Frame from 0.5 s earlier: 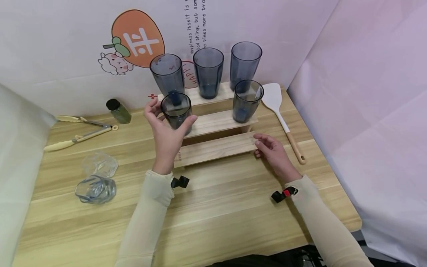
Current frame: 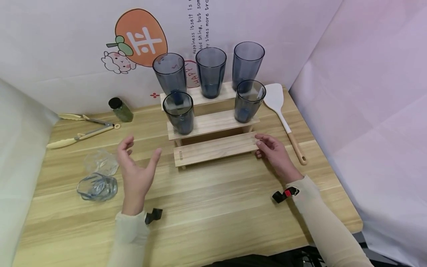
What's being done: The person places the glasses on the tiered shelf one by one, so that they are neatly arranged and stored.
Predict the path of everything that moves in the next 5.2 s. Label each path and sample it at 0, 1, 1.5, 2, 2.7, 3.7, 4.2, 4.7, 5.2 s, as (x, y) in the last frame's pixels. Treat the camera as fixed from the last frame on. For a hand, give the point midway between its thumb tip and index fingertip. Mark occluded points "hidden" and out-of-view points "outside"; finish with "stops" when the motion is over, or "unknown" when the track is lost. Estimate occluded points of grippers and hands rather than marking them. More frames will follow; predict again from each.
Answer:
small blue faceted glass: (97, 188) (96, 187) (101, 188) (106, 188) (111, 189) (244, 139) (250, 136) (248, 137) (247, 138)
left hand: (150, 143) (96, 182) (99, 184) (110, 184) (116, 182) (255, 136) (258, 132) (257, 134) (253, 137)

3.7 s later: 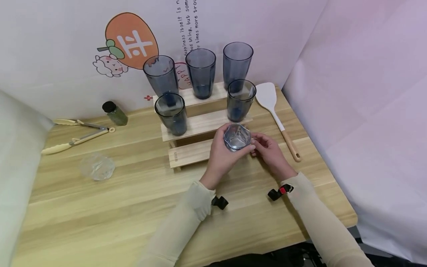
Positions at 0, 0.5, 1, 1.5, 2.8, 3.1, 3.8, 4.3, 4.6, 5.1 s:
small clear faceted glass: (97, 167) (97, 167) (97, 167) (97, 167) (97, 167) (97, 167) (97, 165) (104, 165) stops
left hand: (247, 134) (250, 131) (250, 132) (246, 136) (124, 176) (88, 173) (98, 162) (107, 161) (109, 163) (112, 162)

